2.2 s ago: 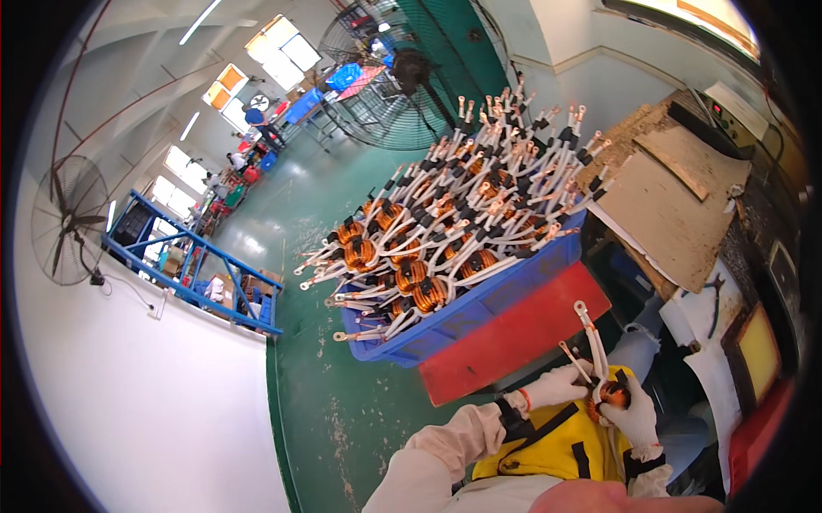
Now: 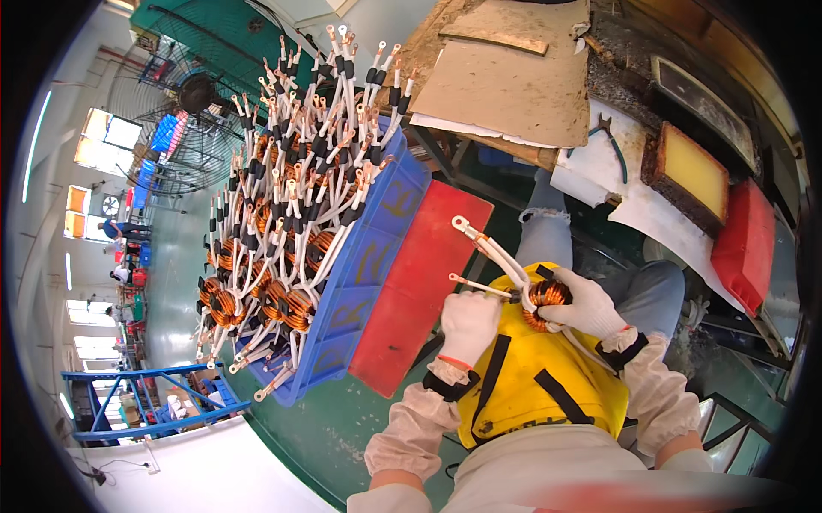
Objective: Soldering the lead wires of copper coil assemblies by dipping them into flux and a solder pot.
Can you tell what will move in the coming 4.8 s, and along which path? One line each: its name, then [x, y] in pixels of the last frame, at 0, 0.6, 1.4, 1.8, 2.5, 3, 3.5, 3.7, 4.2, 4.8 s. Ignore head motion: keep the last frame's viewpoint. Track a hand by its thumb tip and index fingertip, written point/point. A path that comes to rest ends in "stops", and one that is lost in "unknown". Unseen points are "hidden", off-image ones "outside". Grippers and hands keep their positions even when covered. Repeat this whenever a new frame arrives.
copper coil with white leads: [548, 298] [549, 297] [547, 296] [600, 278] [748, 265] [759, 242] [758, 235] stops
left hand: [500, 302]/[492, 303] [560, 320]/[548, 319] [518, 308]/[514, 300] [547, 262]/[549, 234] [670, 231]/[675, 223] [740, 226]/[747, 206] [740, 221]/[740, 199] stops
right hand: [546, 313]/[556, 273] [553, 285]/[551, 272] [546, 311]/[553, 275] [595, 304]/[605, 245] [739, 289]/[757, 238] [753, 263]/[767, 223] [754, 254]/[767, 212] stops

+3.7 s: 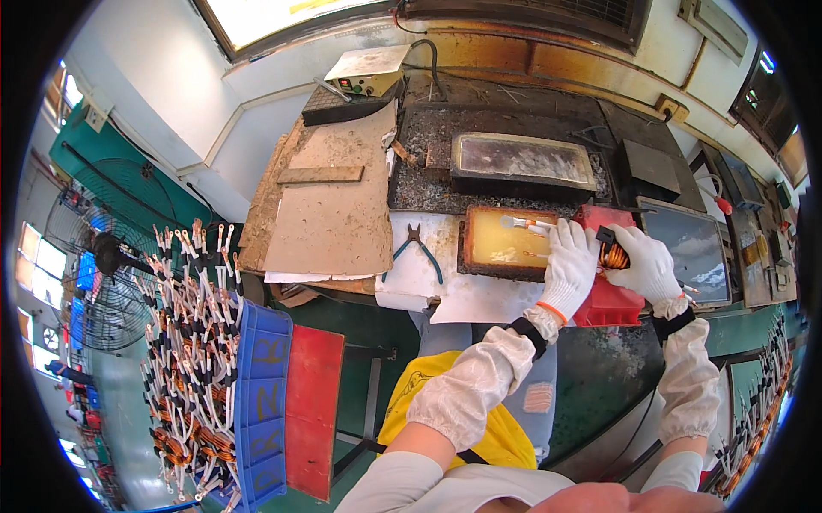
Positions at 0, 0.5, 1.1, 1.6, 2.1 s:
left hand: [585, 250]/[581, 228] [581, 250]/[578, 230] [580, 249]/[579, 230] [584, 247]/[582, 225] [407, 334]/[410, 316]
right hand: [611, 273]/[612, 229] [610, 271]/[610, 227] [609, 270]/[609, 227] [612, 271]/[603, 216] [613, 254]/[619, 203]

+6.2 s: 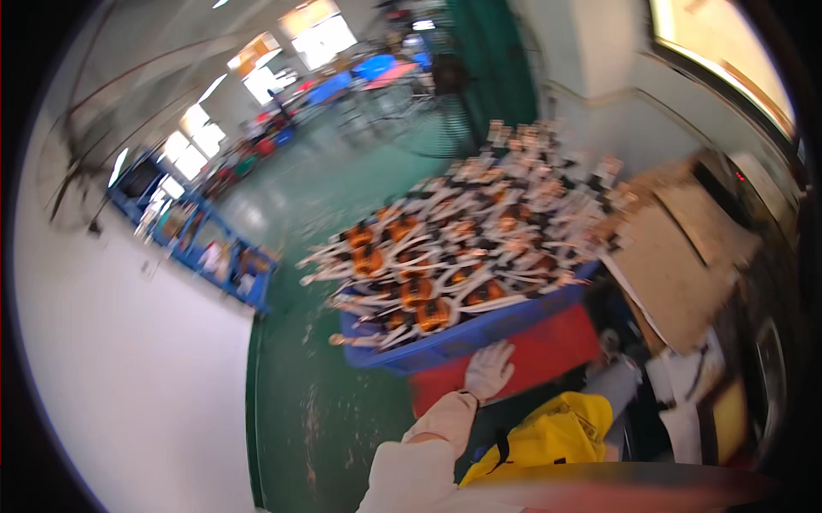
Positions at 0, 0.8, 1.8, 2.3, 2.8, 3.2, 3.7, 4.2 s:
left hand: [510, 366]/[510, 347] [491, 361]/[493, 344] stops

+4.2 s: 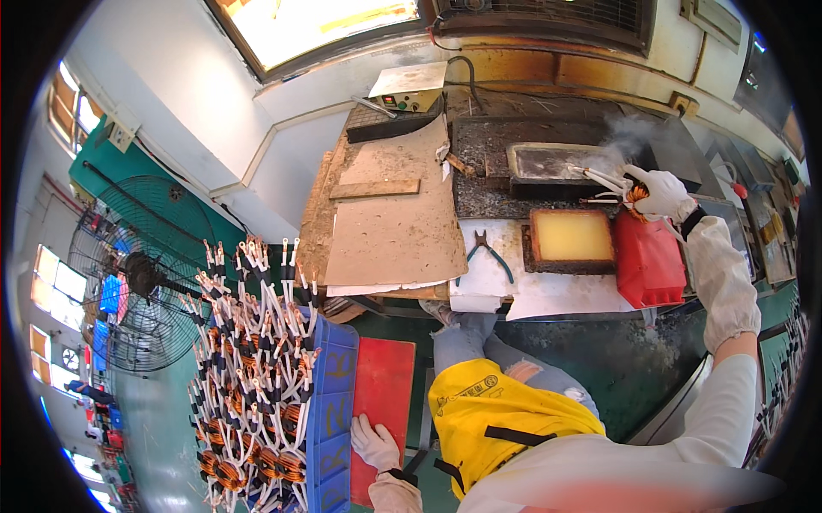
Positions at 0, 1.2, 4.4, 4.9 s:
right hand: [641, 206]/[630, 171] [646, 208]/[647, 168] unknown

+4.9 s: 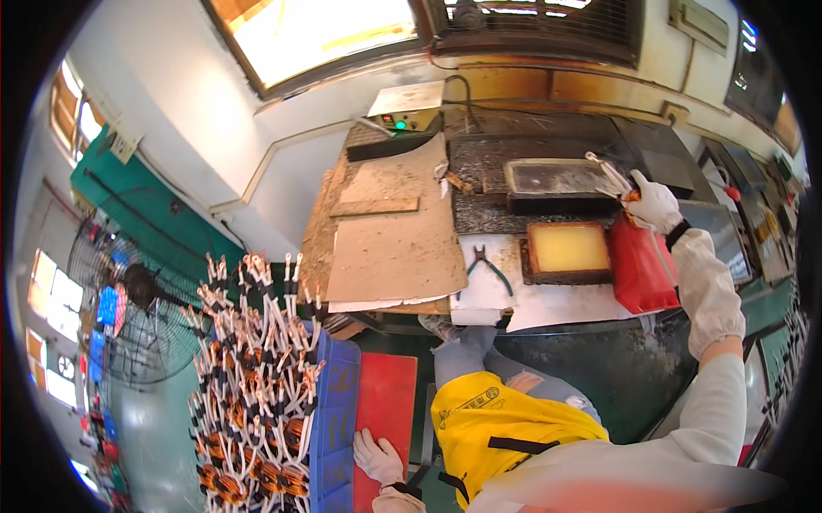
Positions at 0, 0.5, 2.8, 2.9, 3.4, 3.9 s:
copper coil with white leads: [631, 199] [636, 202] hidden [640, 202] [648, 197] [636, 212]
left hand: [381, 440]/[366, 430] [380, 439]/[365, 430] [390, 428]/[372, 420] [385, 433]/[368, 426] [391, 421]/[386, 414] [539, 311]/[540, 301]
right hand: [629, 204]/[635, 173] [632, 206]/[639, 176] [644, 197]/[642, 189] [638, 194]/[642, 185] [661, 186]/[651, 191] [650, 208]/[637, 206]

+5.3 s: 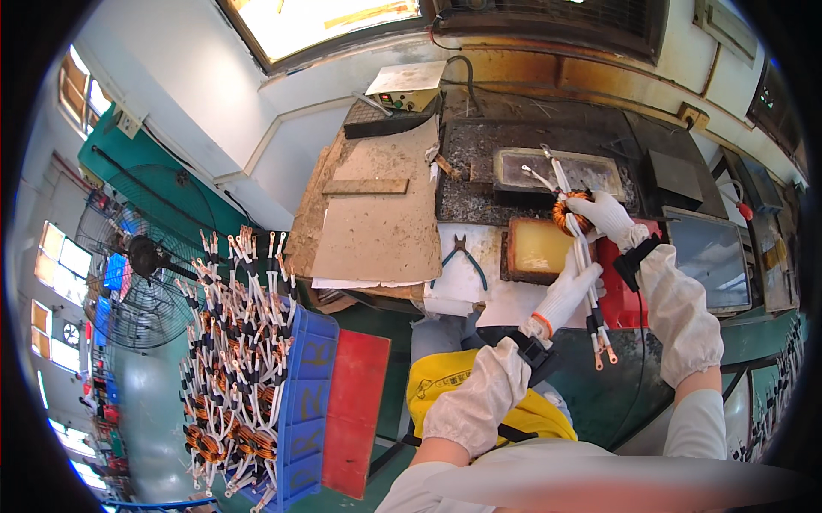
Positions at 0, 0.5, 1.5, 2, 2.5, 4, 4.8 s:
copper coil with white leads: [573, 213] [585, 220] [396, 222] [388, 250] [392, 244] [373, 249] [345, 224]
left hand: [595, 266]/[584, 246] [609, 279]/[592, 254] [407, 236]/[379, 227] [400, 265]/[370, 256] [408, 263]/[377, 254] [384, 268]/[376, 258] [356, 239]/[336, 226]
right hand: [568, 200]/[579, 212] [585, 206]/[592, 216] [571, 234]/[561, 228] [451, 243]/[435, 226] [385, 231]/[371, 211] [644, 263]/[642, 247] [636, 273]/[633, 258]

